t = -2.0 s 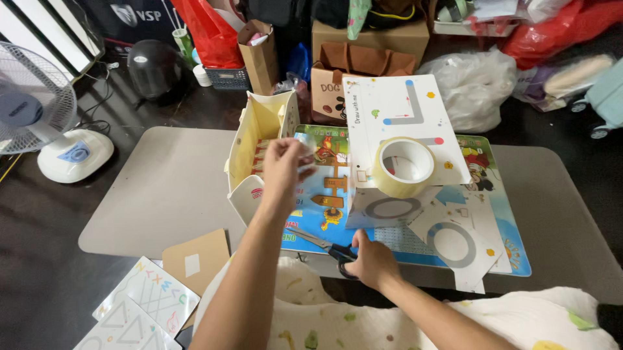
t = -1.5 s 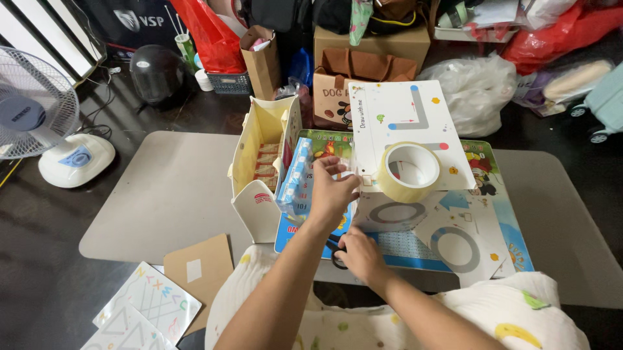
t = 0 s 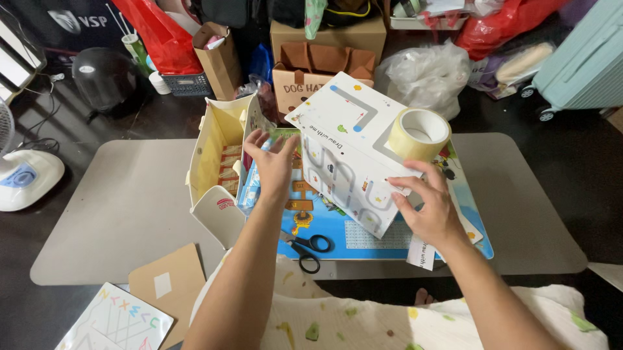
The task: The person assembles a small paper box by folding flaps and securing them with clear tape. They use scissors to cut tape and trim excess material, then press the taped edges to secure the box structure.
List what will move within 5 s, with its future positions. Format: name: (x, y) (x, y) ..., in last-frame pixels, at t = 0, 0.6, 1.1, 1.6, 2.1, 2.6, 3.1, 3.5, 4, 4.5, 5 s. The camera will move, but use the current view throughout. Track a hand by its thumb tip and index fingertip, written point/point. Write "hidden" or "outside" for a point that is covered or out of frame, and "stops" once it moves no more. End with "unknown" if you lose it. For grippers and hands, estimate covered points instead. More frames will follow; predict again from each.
white printed paper box: (362, 151) (364, 155) (372, 153) (371, 153) (376, 157) stops
strip of clear tape: (277, 138) (283, 140) (296, 156) (296, 163) (303, 172) (309, 173) (329, 177) (327, 178) (334, 181) (329, 184) (328, 181)
left hand: (296, 138)/(261, 129) (304, 139)/(272, 132) (310, 155)/(279, 146) (311, 161)/(278, 153) (319, 172)/(284, 161) (317, 172)/(288, 164) (324, 171)/(288, 162) (303, 173)/(297, 170) (334, 189)/(328, 186) (331, 195)/(318, 176) (312, 192)/(315, 164)
right hand: (393, 197)/(391, 185) (406, 181)/(414, 166) (406, 179)/(418, 166) (408, 183)/(407, 168) (362, 184)/(360, 176) (358, 184)/(357, 177) (343, 183)/(342, 177) (346, 184)/(342, 179) (343, 180)/(349, 176) (343, 186)/(347, 178) (344, 192)/(347, 185)

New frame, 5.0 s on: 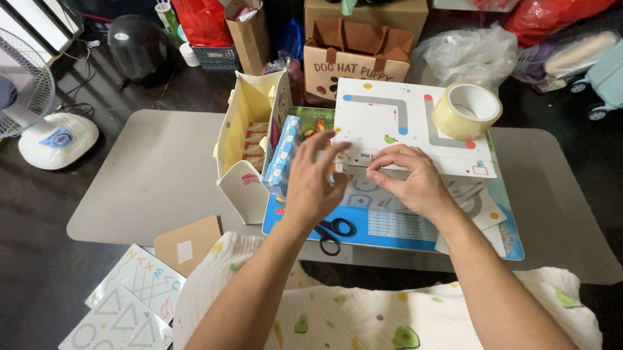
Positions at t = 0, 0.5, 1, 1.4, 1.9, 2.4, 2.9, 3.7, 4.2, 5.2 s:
roll of clear tape: (467, 111) (467, 111) (467, 111) (467, 111) (467, 111) (467, 111) (467, 111) (465, 111) (422, 121) (412, 137)
left hand: (337, 175)/(344, 146) (347, 184)/(353, 160) (360, 171)/(352, 158) (357, 171)/(348, 161) (353, 153)/(331, 130) (365, 158)/(338, 130) (329, 155)/(327, 144) (390, 221)/(394, 221) (398, 148)/(375, 98) (387, 141)/(386, 121)
right hand: (370, 178)/(374, 172) (369, 174)/(372, 168) (370, 169)/(370, 161) (367, 168)/(379, 141) (370, 173)/(366, 164) (368, 171)/(369, 157) (378, 164)/(376, 154) (466, 131)/(492, 99) (436, 141)/(438, 130) (412, 165)/(420, 150)

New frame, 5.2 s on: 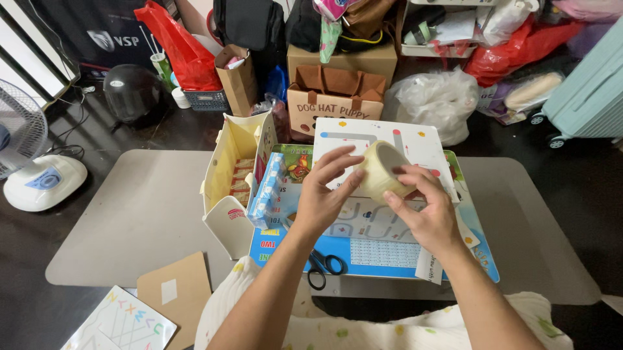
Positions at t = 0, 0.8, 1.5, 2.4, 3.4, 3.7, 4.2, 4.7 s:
roll of clear tape: (386, 172) (389, 173) (392, 182) (396, 173) (421, 167) (438, 151) stops
strip of clear tape: hidden hidden hidden hidden (303, 155) (335, 184) (382, 199) (382, 200)
left hand: (363, 176)/(362, 159) (366, 177)/(365, 164) (359, 168)/(357, 170) (351, 176)/(351, 177) (296, 157)/(295, 150) (347, 187)/(342, 175) (379, 207)/(375, 194) (377, 206)/(373, 197)
right hand: (387, 196)/(394, 183) (382, 200)/(394, 185) (389, 188)/(407, 177) (380, 191)/(395, 175) (410, 183)/(420, 172) (424, 163)/(434, 146) (396, 201)/(398, 196) (395, 207)/(400, 201)

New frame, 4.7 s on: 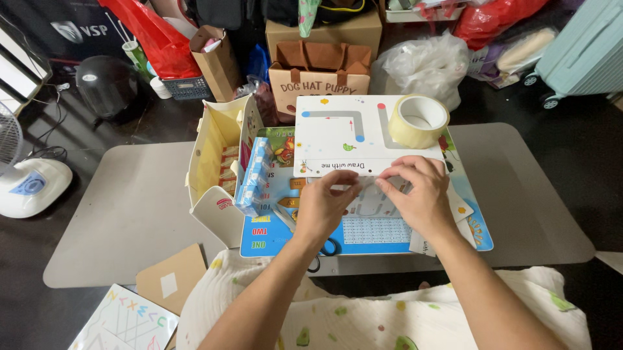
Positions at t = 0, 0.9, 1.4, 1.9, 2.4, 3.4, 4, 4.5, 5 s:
roll of clear tape: (419, 121) (419, 121) (419, 121) (419, 121) (419, 121) (419, 121) (419, 121) (419, 121) (398, 129)
left hand: (361, 185)/(356, 176) (360, 182)/(354, 179) (361, 181)/(352, 173) (360, 179)/(353, 170) (363, 182)/(349, 168) (357, 171)/(311, 147) (364, 180)/(360, 163) (340, 173)/(336, 167) (357, 173)/(341, 144)
right hand: (379, 185)/(384, 179) (378, 184)/(381, 180) (377, 184)/(380, 179) (378, 183)/(381, 178) (376, 182)/(382, 171) (374, 182)/(376, 170) (374, 183)/(371, 172) (415, 154)/(419, 141) (398, 158)/(409, 144)

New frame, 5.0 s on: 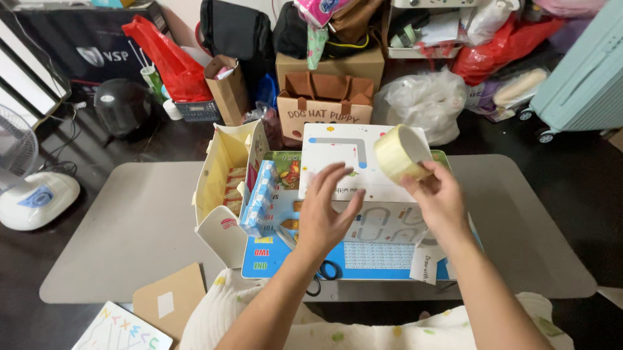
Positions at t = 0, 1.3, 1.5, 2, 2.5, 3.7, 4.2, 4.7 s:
roll of clear tape: (403, 155) (362, 180) (363, 179) (366, 178) (359, 177) (358, 179) (368, 172) (374, 173)
left hand: (363, 195)/(349, 166) (352, 190)/(348, 148) (343, 189)/(348, 149) (338, 177)/(352, 178) (340, 180)/(354, 174) (337, 181)/(355, 174) (352, 185)/(349, 169) (356, 184)/(352, 182)
right hand: (402, 181)/(413, 169) (383, 212)/(384, 201) (382, 212)/(384, 201) (371, 209)/(380, 198) (367, 209)/(374, 200) (368, 209)/(373, 203) (375, 198)/(381, 199) (387, 190)/(392, 193)

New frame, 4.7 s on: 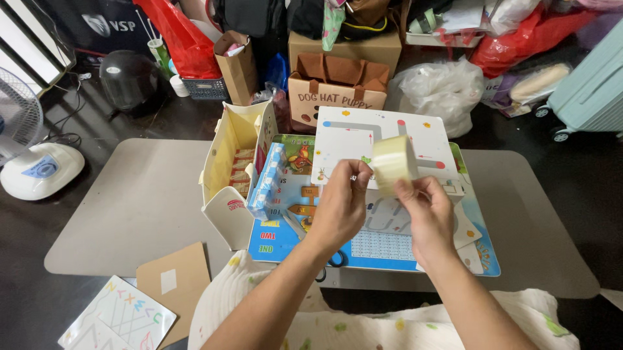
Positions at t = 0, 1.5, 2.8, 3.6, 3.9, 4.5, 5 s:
roll of clear tape: (394, 164) (395, 180) (388, 177) (381, 182) (391, 183) (397, 176) (431, 166)
left hand: (369, 175)/(365, 173) (359, 180)/(360, 180) (354, 186)/(332, 147) (333, 171)/(309, 130) (330, 166)/(300, 122) (305, 156)/(266, 112) (334, 164)/(324, 146)
right hand: (401, 183)/(404, 186) (372, 204)/(386, 188) (384, 209)/(383, 188) (378, 219)/(377, 190) (381, 211)/(382, 195) (381, 191)/(394, 192) (425, 167)/(422, 183)

